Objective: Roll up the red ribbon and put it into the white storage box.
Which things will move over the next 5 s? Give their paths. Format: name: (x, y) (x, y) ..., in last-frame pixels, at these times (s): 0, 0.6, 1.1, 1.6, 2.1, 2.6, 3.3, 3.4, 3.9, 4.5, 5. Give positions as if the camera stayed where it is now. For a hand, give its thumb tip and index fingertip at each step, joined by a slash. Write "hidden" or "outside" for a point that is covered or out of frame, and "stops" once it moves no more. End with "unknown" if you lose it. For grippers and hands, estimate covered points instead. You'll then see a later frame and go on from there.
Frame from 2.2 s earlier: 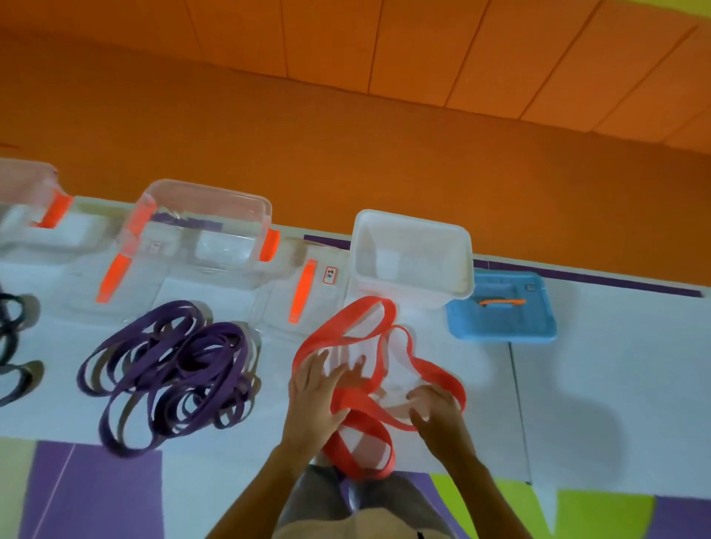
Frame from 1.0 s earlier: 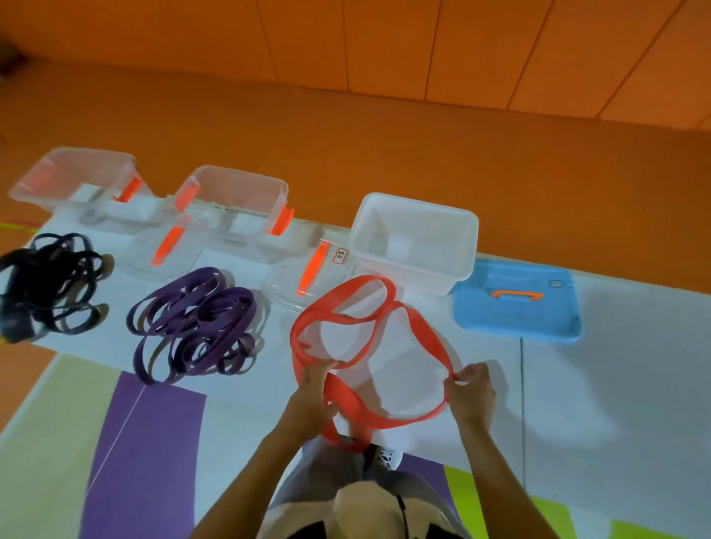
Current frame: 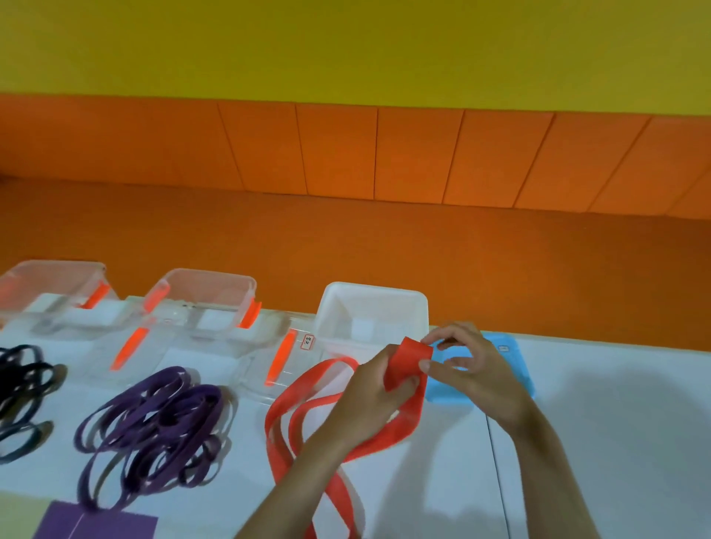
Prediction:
red ribbon: (402, 383) (393, 382) (397, 372) (394, 373) (390, 368) (382, 369) (390, 362) (393, 360) (390, 366) (405, 353) (407, 382)
left hand: (417, 374)/(419, 356) (405, 387)/(394, 357) (414, 381)/(404, 351) (418, 376)/(407, 352) (393, 367)/(399, 343) (381, 371)/(383, 345) (393, 368)/(392, 331) (398, 367)/(391, 328) (404, 380)/(396, 350) (401, 366)/(391, 333) (417, 399)/(410, 358)
right hand: (418, 362)/(423, 343) (409, 363)/(422, 362) (420, 358)/(432, 359) (413, 360)/(425, 355) (406, 358)/(402, 347) (393, 372)/(391, 353) (401, 374)/(406, 338) (405, 370)/(408, 338) (398, 382)/(401, 345) (421, 357)/(415, 335) (425, 399)/(424, 355)

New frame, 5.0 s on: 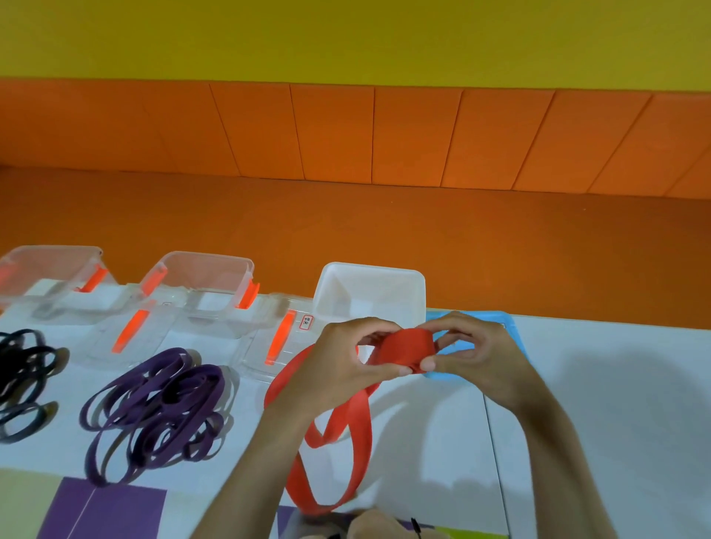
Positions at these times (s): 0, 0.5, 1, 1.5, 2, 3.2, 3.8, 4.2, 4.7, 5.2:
red ribbon: (402, 350) (391, 353) (383, 359) (390, 353) (387, 353) (388, 318) (389, 228) (356, 247) (335, 301) (401, 304)
left hand: (413, 366)/(406, 328) (392, 373)/(388, 339) (388, 373)/(388, 339) (393, 373)/(383, 332) (390, 372)/(380, 332) (395, 326)/(380, 283) (378, 223)/(376, 186) (348, 249)/(346, 210) (312, 299)/(328, 258) (397, 308)/(393, 269)
right hand: (420, 365)/(419, 324) (407, 369)/(409, 320) (389, 380)/(390, 351) (399, 368)/(403, 348) (401, 370)/(406, 340) (383, 322)/(387, 298) (391, 223)/(385, 213) (369, 234)/(376, 212) (358, 319)/(367, 293) (422, 314)/(421, 295)

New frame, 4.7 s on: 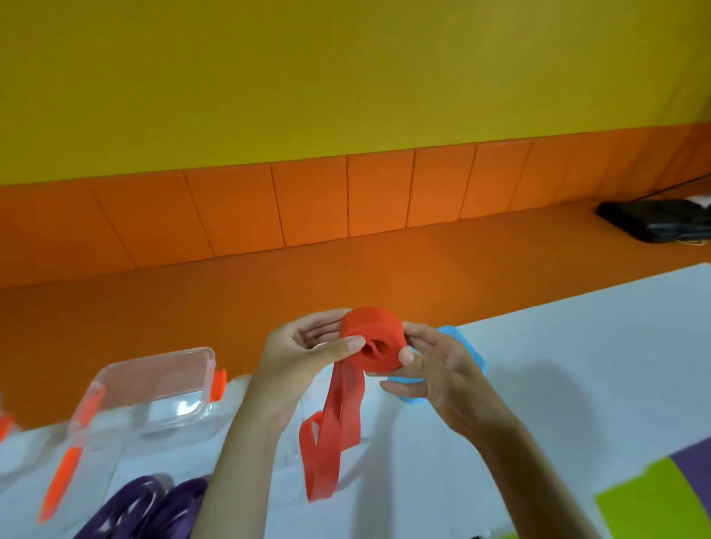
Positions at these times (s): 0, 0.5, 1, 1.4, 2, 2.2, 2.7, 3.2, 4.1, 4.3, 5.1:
red ribbon: (371, 340) (417, 327) (410, 316) (379, 307) (370, 324) (357, 321) (348, 326) (358, 325) (355, 340) (365, 340) (349, 343)
left hand: (361, 341)/(352, 308) (422, 329)/(401, 303) (419, 319)/(393, 292) (379, 317)/(364, 288) (359, 335)/(348, 317) (348, 324)/(338, 310) (340, 325)/(331, 306) (353, 324)/(338, 300) (350, 333)/(336, 314) (362, 340)/(347, 312) (350, 354)/(332, 318)
right hand: (397, 347)/(387, 327) (437, 328)/(423, 318) (425, 322)/(418, 319) (386, 309)/(383, 303) (382, 311)/(373, 298) (372, 317)/(363, 309) (362, 316)/(358, 299) (369, 326)/(364, 302) (365, 339)/(360, 326) (374, 334)/(367, 311) (362, 347)/(359, 318)

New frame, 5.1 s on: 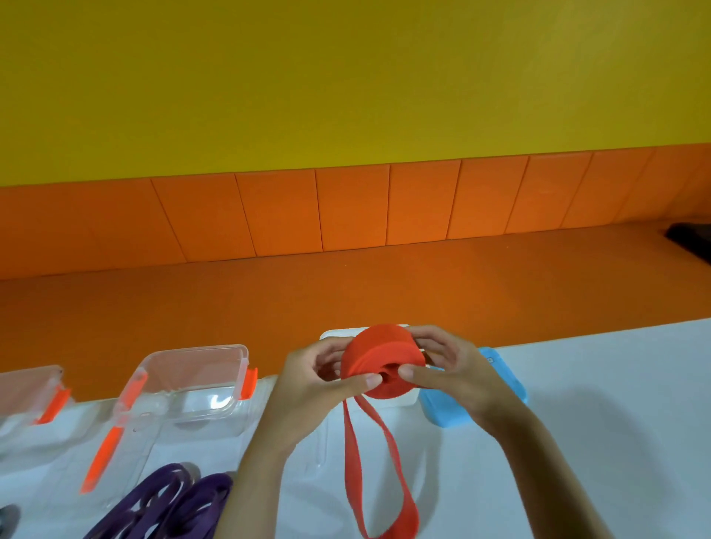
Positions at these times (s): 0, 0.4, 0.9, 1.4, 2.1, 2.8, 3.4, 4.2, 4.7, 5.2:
red ribbon: (383, 361) (386, 357) (394, 357) (392, 360) (379, 386) (386, 369) (385, 373) (368, 379) (380, 383) (380, 359)
left hand: (383, 373)/(366, 332) (387, 367)/(369, 327) (381, 355)/(370, 331) (380, 352)/(360, 341) (378, 376)/(357, 346) (359, 349)/(354, 334) (356, 362)/(349, 357) (337, 364)/(340, 342) (344, 386)/(344, 365) (344, 367)/(335, 349)
right hand: (396, 366)/(396, 335) (401, 373)/(400, 339) (407, 357)/(403, 329) (395, 366)/(402, 341) (392, 377)/(389, 353) (403, 369)/(399, 347) (396, 384)/(399, 361) (387, 382)/(382, 366) (398, 390)/(396, 373) (390, 379)/(392, 363)

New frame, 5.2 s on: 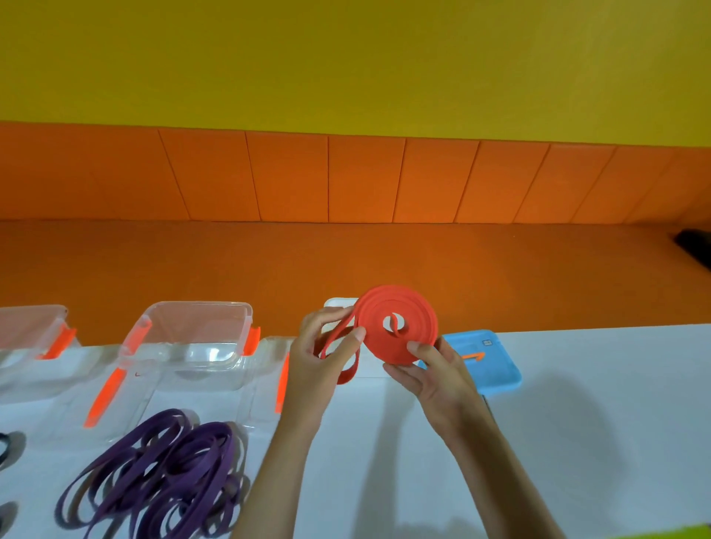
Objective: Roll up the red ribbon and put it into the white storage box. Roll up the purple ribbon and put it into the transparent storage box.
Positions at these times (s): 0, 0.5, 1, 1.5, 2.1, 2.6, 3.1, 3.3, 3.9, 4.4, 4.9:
red ribbon: (394, 325) (384, 343) (404, 336) (393, 331) (382, 333) (371, 342) stops
left hand: (359, 328)/(350, 310) (352, 335)/(343, 320) (380, 329)/(368, 328) (378, 325)/(365, 313) (371, 328)/(366, 324) (363, 337)/(357, 331) (360, 336)/(355, 325) (358, 334)/(355, 327) (364, 338)/(362, 347) (309, 367)/(315, 361) (191, 436)/(198, 431)
right hand: (401, 345)/(403, 330) (411, 319)/(405, 302) (429, 333)/(431, 324) (416, 336)/(414, 329) (389, 331)/(391, 325) (382, 339)/(385, 336) (379, 343)/(384, 339) (383, 339)/(386, 326) (388, 365)/(383, 358) (375, 355)/(375, 350) (273, 427)/(273, 425)

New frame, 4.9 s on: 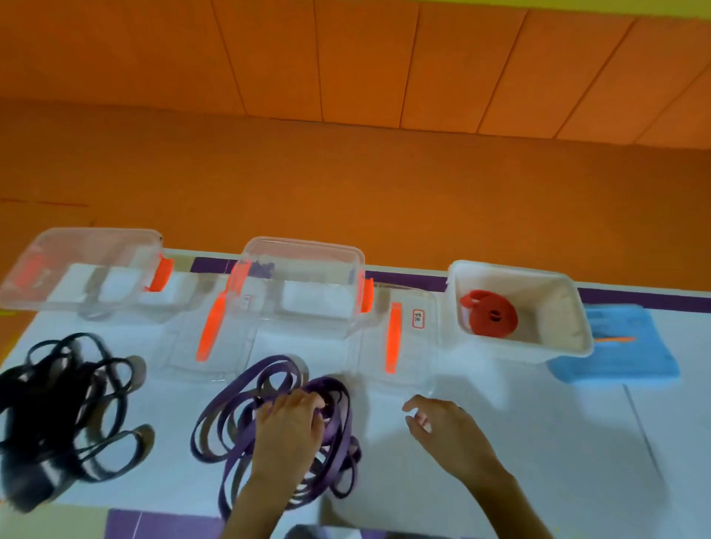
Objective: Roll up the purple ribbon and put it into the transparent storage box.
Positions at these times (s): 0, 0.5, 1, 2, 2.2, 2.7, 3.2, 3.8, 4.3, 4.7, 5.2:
purple ribbon: (278, 428) (283, 433) (276, 439) (272, 449) (275, 450) (279, 448) (281, 449) (280, 452) (271, 460) (262, 455) (226, 436)
left hand: (319, 411)/(324, 405) (237, 458)/(241, 446) (266, 483)/(302, 462) (286, 424)/(274, 405) (279, 418)/(277, 414) (279, 419)/(267, 402) (282, 422)/(284, 398) (273, 416)/(259, 407) (264, 427)/(258, 409) (243, 424)/(239, 399) (206, 358)/(183, 345)
right hand: (408, 415)/(403, 409) (328, 450)/(336, 455) (330, 428)/(334, 422) (255, 424)/(282, 402) (257, 420)/(293, 386) (276, 415)/(290, 405) (282, 408)/(293, 403) (296, 391)/(290, 415) (270, 401)/(278, 401) (261, 405)/(259, 397) (242, 340)/(234, 316)

